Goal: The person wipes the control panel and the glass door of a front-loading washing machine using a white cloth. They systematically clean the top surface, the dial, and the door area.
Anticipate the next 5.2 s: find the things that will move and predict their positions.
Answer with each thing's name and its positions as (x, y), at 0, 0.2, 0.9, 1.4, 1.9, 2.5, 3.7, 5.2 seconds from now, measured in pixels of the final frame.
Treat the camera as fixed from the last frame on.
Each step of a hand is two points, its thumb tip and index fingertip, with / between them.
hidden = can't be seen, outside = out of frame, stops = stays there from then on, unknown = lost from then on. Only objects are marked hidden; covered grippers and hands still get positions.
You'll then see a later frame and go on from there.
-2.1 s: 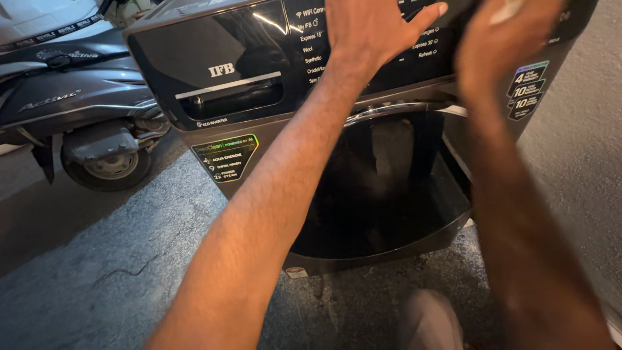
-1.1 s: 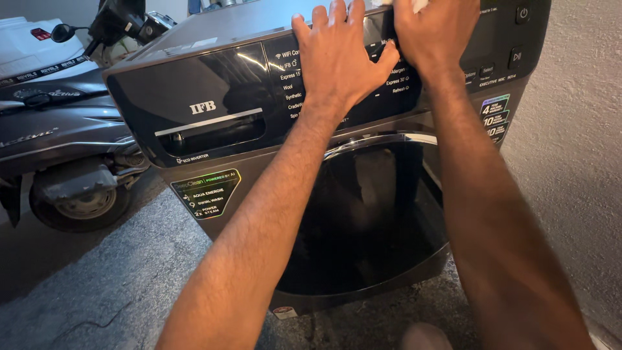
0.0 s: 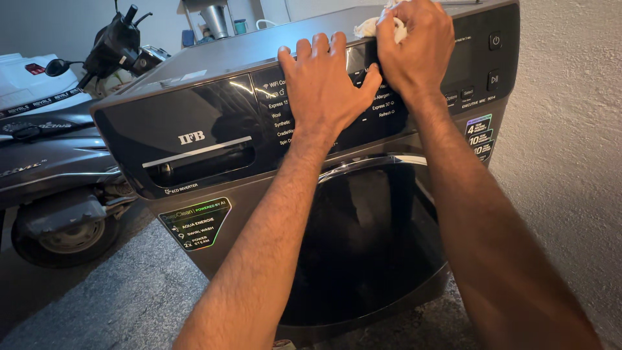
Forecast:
white cloth: (384, 26) (381, 26) (381, 25) (380, 27) (427, 38) (473, 44) (511, 49) (475, 80)
left hand: (374, 70)/(335, 39) (372, 68)/(335, 39) (356, 64)/(335, 38) (357, 63)/(335, 39) (364, 62)/(334, 36) (364, 65)/(333, 39) (385, 66)/(358, 36) (396, 96)/(365, 50)
right hand: (388, 17)/(391, 23) (395, 18)/(386, 25) (402, 24)/(385, 26) (398, 26)/(388, 24) (423, 69)/(421, 51) (454, 57)/(455, 45) (488, 64)/(490, 46) (451, 91)/(472, 66)

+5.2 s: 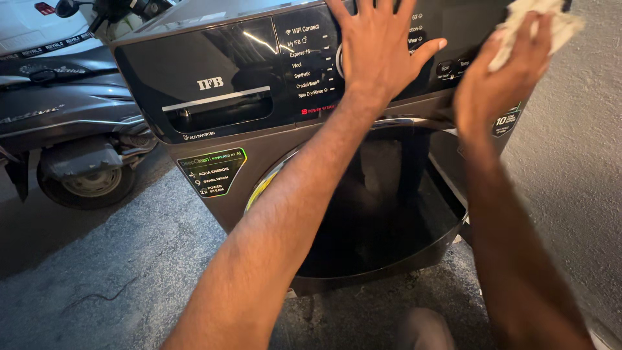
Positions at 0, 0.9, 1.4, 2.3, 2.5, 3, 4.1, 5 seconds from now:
white cloth: (533, 29) (483, 21) (466, 45) (476, 33) (469, 36) (487, 35) (498, 34) (510, 28)
left hand: (439, 41)/outside (426, 77)/(434, 30) (430, 84)/(435, 27) (432, 66)/(441, 11) (432, 68)/(440, 12) (430, 69)/(440, 10) (431, 83)/(449, 23) (435, 86)/(456, 36)
right hand: (501, 42)/(532, 12) (460, 52)/(480, 17) (455, 73)/(464, 49) (454, 64)/(459, 45) (453, 62)/(465, 47) (463, 63)/(479, 58) (478, 57)/(486, 56) (490, 59)/(496, 49)

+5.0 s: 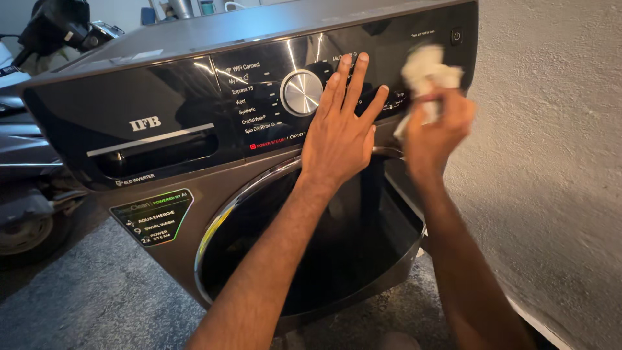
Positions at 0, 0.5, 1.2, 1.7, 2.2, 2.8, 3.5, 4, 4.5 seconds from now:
white cloth: (430, 78) (458, 75) (456, 76) (429, 96) (411, 73) (414, 41) (414, 25) (394, 23) (379, 36)
left hand: (373, 129)/(385, 86) (372, 131)/(383, 93) (376, 133)/(383, 94) (375, 130)/(384, 93) (371, 131)/(382, 94) (372, 134)/(380, 96) (371, 135)/(382, 97) (370, 136)/(377, 100) (372, 132)/(363, 113)
right hand: (417, 103)/(421, 95) (436, 96)/(441, 96) (448, 94)/(451, 94) (421, 112)/(429, 100) (424, 93)/(427, 83) (422, 69)/(425, 52) (426, 42)/(431, 30) (393, 36)/(391, 24) (380, 43)/(377, 32)

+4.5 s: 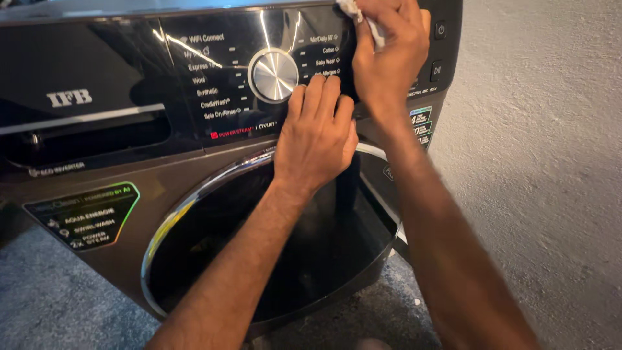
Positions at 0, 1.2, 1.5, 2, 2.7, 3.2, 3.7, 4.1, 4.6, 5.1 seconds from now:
white cloth: (362, 17) (327, 63) (317, 40) (317, 43) (397, 68) (451, 51) (464, 26) (409, 13) (335, 39) (338, 22)
left hand: (352, 125)/(343, 104) (288, 71)/(271, 25) (283, 64)/(273, 23) (276, 63)/(271, 20) (287, 67)/(267, 27) (306, 73)/(282, 23) (311, 82)/(304, 40) (313, 82)/(305, 40) (307, 93)/(301, 48) (303, 87)/(300, 42)
right hand: (363, 26)/(359, 13) (310, 99)/(310, 72) (308, 71)/(300, 39) (303, 81)/(300, 36) (367, 97)/(377, 69) (424, 61)/(439, 39) (430, 15)/(448, 2) (379, 21)/(383, 2) (322, 56)/(315, 31) (317, 21)/(315, 7)

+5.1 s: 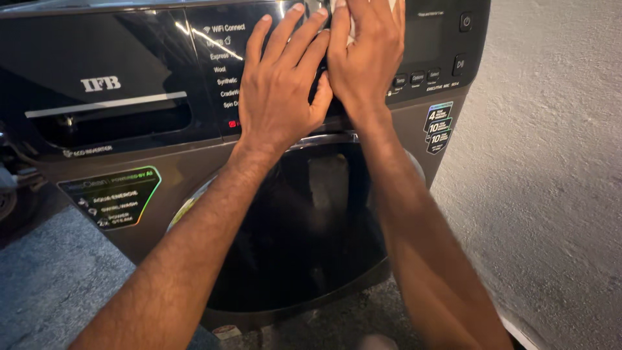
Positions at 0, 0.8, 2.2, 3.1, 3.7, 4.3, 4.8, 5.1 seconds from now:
white cloth: (364, 12) (366, 31) (369, 23) outside (329, 3) (228, 29) (210, 3) outside
left hand: (326, 78)/(326, 31) (319, 69)/(323, 32) (323, 71)/(324, 34) (302, 52)/(287, 12) (269, 50)/(235, 2) (210, 69)/(205, 38) (200, 71)/(193, 45) (201, 72)/(191, 44)
right hand: (344, 10)/outside (337, 39)/(342, 8) (336, 49)/(346, 2) (325, 19)/outside (305, 40)/(305, 1) (226, 94)/(215, 44) (198, 74)/(198, 8) (205, 70)/(197, 1)

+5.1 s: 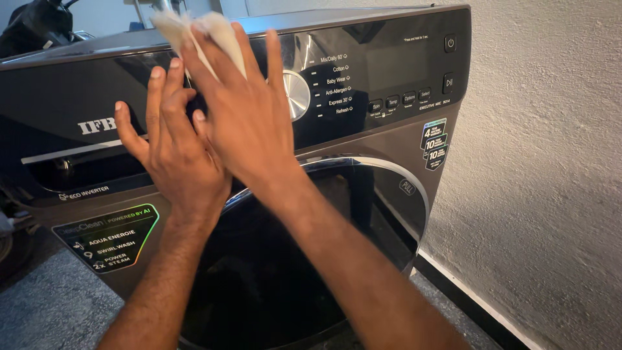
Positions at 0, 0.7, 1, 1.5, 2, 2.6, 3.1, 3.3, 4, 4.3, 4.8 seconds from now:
white cloth: (202, 39) (347, 32) (340, 39) (323, 40) (390, 40) (343, 45) (330, 46) (438, 50) (324, 49) (429, 44) (428, 38)
left hand: (198, 114)/(189, 90) (249, 78)/(225, 38) (251, 79)/(226, 39) (284, 86)/(225, 38) (281, 83)/(225, 37) (270, 80)/(225, 40) (271, 82)/(225, 40) (276, 84)/(226, 42) stops
right hand: (202, 112)/(194, 52) (340, 59)/(329, 27) (332, 68)/(334, 37) (327, 71)/(328, 38) (372, 64)/(385, 35) (343, 78)/(345, 45) (338, 86)/(336, 50) (400, 46)/(415, 16) (330, 91)/(330, 54) (390, 49)/(414, 20) (388, 42)/(412, 14)

